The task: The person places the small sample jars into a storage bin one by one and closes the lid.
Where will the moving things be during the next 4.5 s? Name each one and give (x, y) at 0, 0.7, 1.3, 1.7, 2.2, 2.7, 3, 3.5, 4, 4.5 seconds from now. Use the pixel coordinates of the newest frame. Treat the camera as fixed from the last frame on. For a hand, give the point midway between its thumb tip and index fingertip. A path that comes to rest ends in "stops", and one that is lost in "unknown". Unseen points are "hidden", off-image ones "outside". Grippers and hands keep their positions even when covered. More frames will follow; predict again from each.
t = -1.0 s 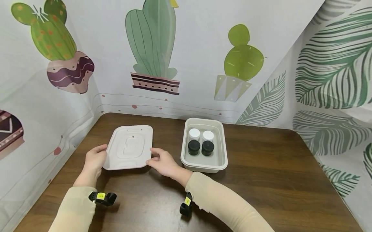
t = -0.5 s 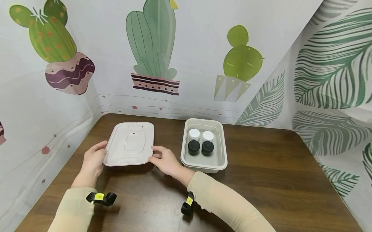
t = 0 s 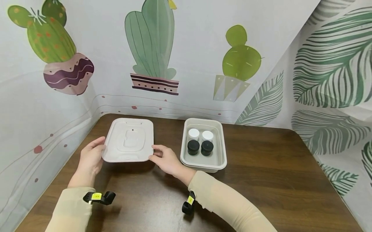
white plastic bin lid: (130, 140) (132, 140) (141, 140) (147, 139) (149, 139) (153, 141) (154, 140) (154, 139) (156, 139) (159, 139)
left hand: (105, 141) (109, 138) (123, 137) (134, 136) (143, 136) (143, 139) (140, 146) (134, 145) (131, 140) (134, 139)
right hand: (151, 152) (145, 150) (139, 150) (140, 143) (141, 142) (155, 138) (161, 135) (170, 132) (177, 137) (181, 138)

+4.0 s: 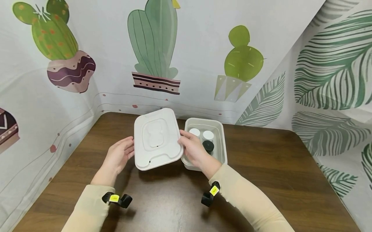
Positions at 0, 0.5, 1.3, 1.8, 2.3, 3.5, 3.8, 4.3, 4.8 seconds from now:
white plastic bin lid: (157, 139) (160, 138) (170, 140) (177, 140) (184, 140) (197, 140) (201, 140) (205, 139) (205, 140)
left hand: (132, 139) (135, 138) (143, 136) (151, 136) (158, 135) (175, 132) (180, 131) (187, 131) (190, 132)
right hand: (178, 136) (182, 137) (193, 136) (199, 135) (207, 136) (222, 137) (226, 137) (228, 138) (227, 141)

